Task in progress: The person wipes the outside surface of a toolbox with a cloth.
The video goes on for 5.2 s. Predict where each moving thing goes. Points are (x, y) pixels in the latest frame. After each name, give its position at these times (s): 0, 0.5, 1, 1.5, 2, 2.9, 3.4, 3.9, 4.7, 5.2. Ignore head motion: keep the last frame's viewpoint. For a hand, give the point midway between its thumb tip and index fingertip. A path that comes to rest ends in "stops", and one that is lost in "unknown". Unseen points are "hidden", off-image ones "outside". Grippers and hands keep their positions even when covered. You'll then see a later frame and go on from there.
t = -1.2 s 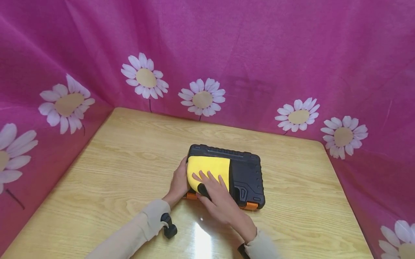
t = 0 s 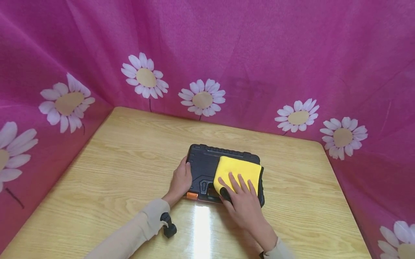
yellow cloth with black trim: (238, 177) (253, 181) (263, 182) (263, 183) (264, 179) (219, 176) (208, 192) (214, 193) (235, 197) (253, 200)
right hand: (222, 186) (237, 187) (248, 188) (250, 188) (253, 181) (212, 180) (195, 206) (202, 207) (223, 210) (241, 212)

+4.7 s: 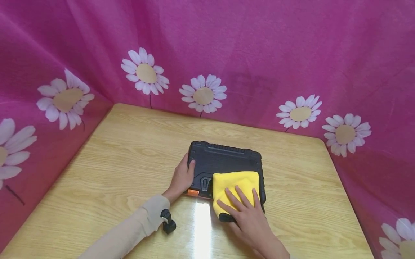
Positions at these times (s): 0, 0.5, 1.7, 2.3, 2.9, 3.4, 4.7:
yellow cloth with black trim: (237, 194) (255, 197) (270, 199) (276, 199) (293, 192) (308, 187) (291, 187)
right hand: (225, 207) (243, 209) (261, 209) (280, 196) (301, 185) (315, 180) (279, 184)

